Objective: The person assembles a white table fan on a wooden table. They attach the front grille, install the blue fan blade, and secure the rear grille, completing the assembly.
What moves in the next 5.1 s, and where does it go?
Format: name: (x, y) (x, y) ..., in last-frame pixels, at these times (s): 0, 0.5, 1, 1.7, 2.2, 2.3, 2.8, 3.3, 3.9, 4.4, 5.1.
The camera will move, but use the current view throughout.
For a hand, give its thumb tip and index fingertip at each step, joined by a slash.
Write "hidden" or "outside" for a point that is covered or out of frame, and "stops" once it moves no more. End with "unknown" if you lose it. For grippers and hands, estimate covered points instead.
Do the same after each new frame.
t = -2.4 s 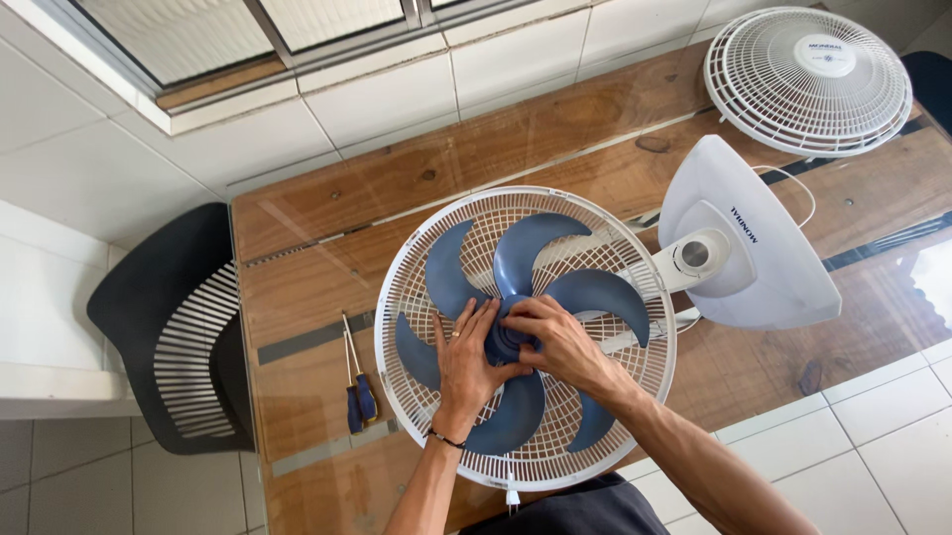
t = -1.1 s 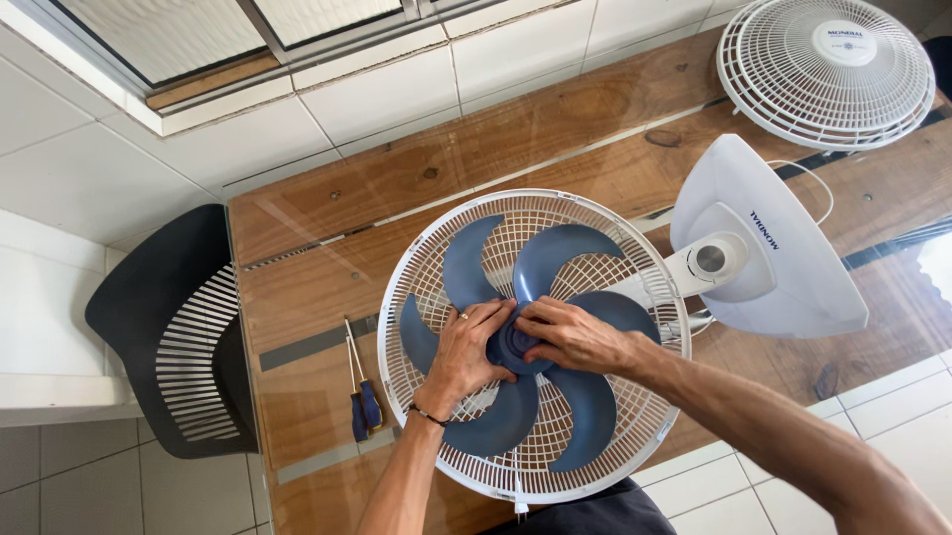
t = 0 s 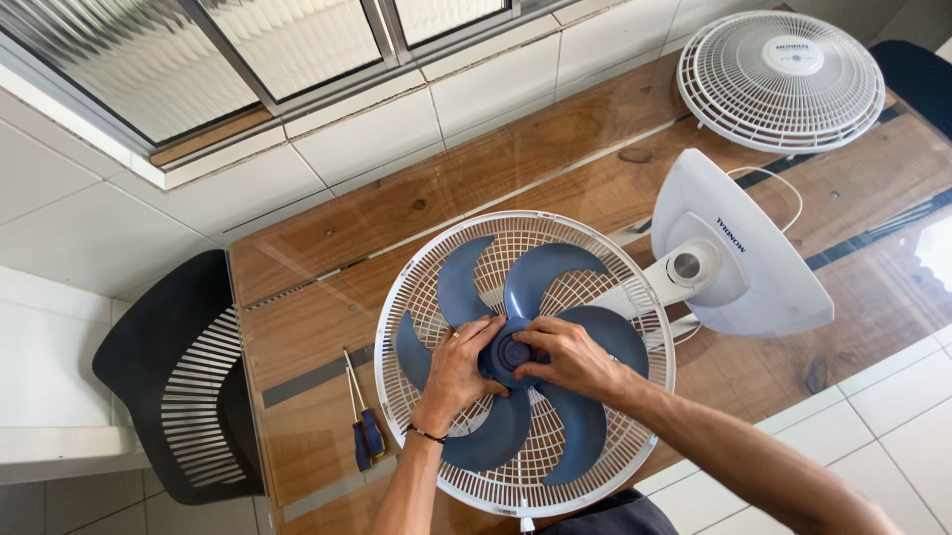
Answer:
white round front fan grille with logo: (782, 79) (782, 79) (782, 79) (782, 79) (782, 79) (782, 79) (782, 79) (782, 79) (782, 79) (782, 82) (803, 49)
left hand: (505, 402)/(503, 318) (502, 404)/(509, 323) (502, 406)/(513, 326) (501, 407)/(478, 339) (482, 375)/(444, 345) (486, 376)/(448, 348) (652, 278)/(618, 233) (882, 107)/(846, 44) (816, 47)/(787, 12) (745, 75)/(703, 60) (763, 46)/(678, 51)
right hand: (521, 380)/(517, 338) (521, 383)/(512, 345) (529, 388)/(514, 348) (627, 338)/(624, 297) (673, 318)/(661, 283) (682, 312)/(669, 277) (772, 292)/(771, 249) outside (898, 35)/(910, 0) (842, 68)/(849, 43) (847, 40)/(885, 2)

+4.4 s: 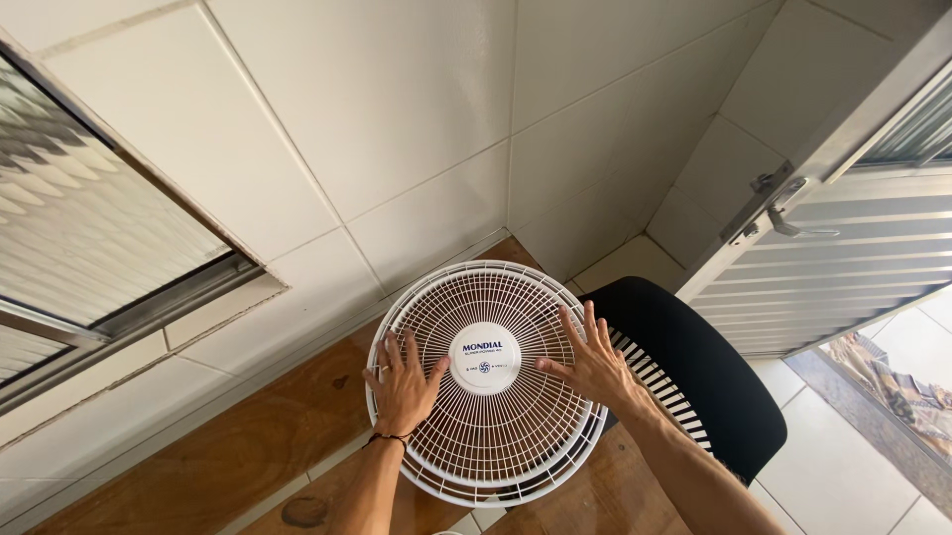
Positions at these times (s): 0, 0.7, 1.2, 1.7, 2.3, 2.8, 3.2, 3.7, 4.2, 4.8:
white round front fan grille with logo: (485, 374) (462, 379) outside outside outside outside outside outside outside outside
left hand: (447, 360)/(406, 330) (407, 383)/(328, 366) outside unknown
right hand: (540, 367)/(563, 310) (509, 370)/(563, 297) (209, 530)/(267, 352) outside outside outside outside outside outside outside

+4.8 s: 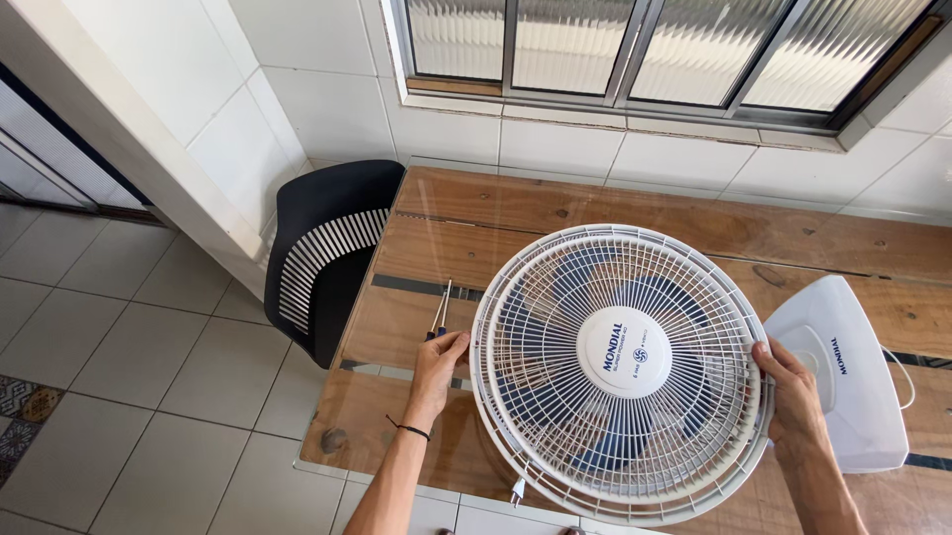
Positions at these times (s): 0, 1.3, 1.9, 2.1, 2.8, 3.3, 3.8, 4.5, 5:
white round front fan grille with logo: (623, 364) (620, 360) (615, 366) (612, 367) (609, 367) (605, 362) (591, 361) (600, 361) (611, 360)
left hand: (467, 336)/(475, 333) (471, 326)/(475, 318) (468, 325)/(477, 321) (467, 328)/(475, 324) (473, 331)/(475, 328) (467, 333)/(468, 334) (460, 331)/(461, 332) (494, 278)/(489, 269) (535, 245)/(533, 249)
right hand: (760, 344)/(746, 330) (759, 346)/(746, 330) (748, 337)/(735, 323) (742, 338)/(730, 324) (743, 339)/(729, 327) (744, 324)/(724, 318) (737, 332)/(736, 321) stops

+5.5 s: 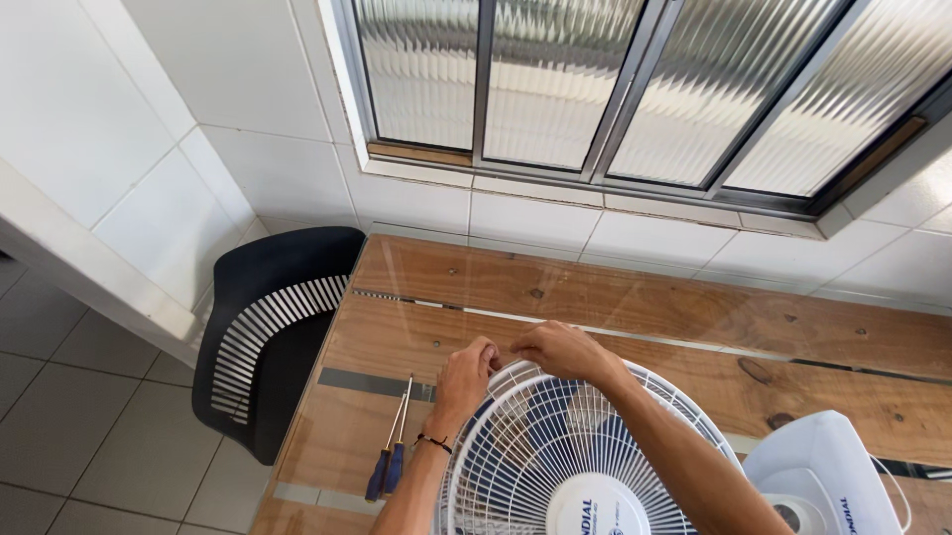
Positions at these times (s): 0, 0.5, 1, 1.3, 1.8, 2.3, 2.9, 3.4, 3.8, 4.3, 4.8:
left hand: (494, 347)/(496, 355) (508, 364)/(506, 362) (507, 365)/(503, 366) (506, 365)/(504, 364) (517, 361)/(521, 350) (527, 356)/(530, 349) (525, 355)/(528, 353) (517, 355)/(522, 354) (582, 342)/(580, 328) (699, 402)/(699, 401) (700, 405)/(701, 409)
right hand: (517, 351)/(515, 350) (521, 360)/(519, 360) (520, 358)/(517, 359) (551, 348)/(546, 347) (572, 342)/(575, 347) (565, 344)/(566, 348) (562, 343)/(562, 343) (606, 326)/(600, 317) (708, 410)/(696, 395) (738, 438)/(730, 430) (741, 434)/(731, 433)

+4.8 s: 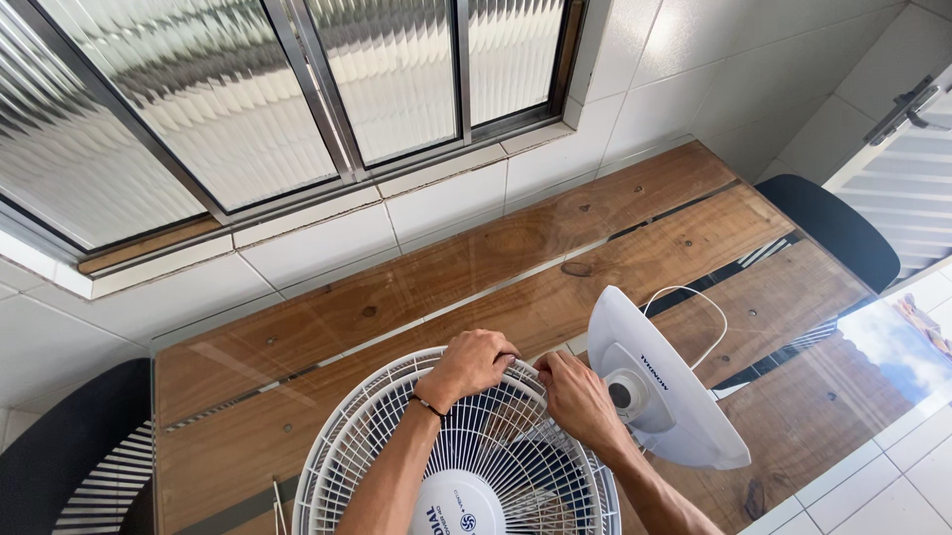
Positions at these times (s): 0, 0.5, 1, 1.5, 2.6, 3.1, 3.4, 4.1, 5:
white round front fan grille with logo: (455, 487) (455, 489) (457, 489) (457, 491) (456, 531) (459, 504) (457, 503) (460, 508) (460, 511)
left hand: (511, 360)/(517, 361) (510, 364)/(514, 362) (510, 358)/(513, 360) (509, 355)/(511, 358) outside outside outside outside outside
right hand: (545, 371)/(542, 372) (541, 367)/(537, 370) (537, 372)/(533, 363) (589, 398)/(583, 385) outside outside outside outside/(612, 530) outside/(611, 521)

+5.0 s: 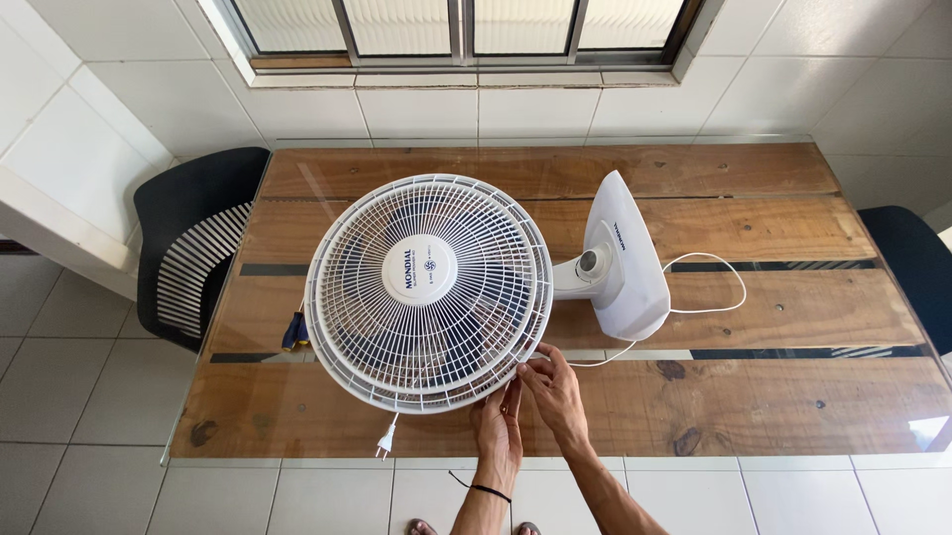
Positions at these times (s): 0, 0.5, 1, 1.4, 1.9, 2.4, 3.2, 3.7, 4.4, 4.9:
white round front fan grille with logo: (424, 281) (427, 281) (426, 276) (427, 276) (426, 277) (427, 273) (429, 270) (426, 267) (433, 262) (436, 259)
left hand: (502, 380)/(497, 368) (503, 381)/(503, 370) (501, 377)/(499, 365) (502, 378)/(498, 363) (503, 376)/(498, 360) (496, 379)/(495, 364) (496, 377)/(498, 366) (485, 376)/(490, 365) (487, 374)/(491, 363) (488, 365)/(491, 358)
right hand: (520, 366)/(530, 347) (524, 362)/(531, 343) (523, 359)/(531, 342) (522, 359)/(531, 343) (523, 356)/(530, 342) (517, 354)/(530, 342) (515, 354)/(530, 342) (515, 345)/(523, 338) (518, 342)/(525, 339) (522, 339)/(540, 326)

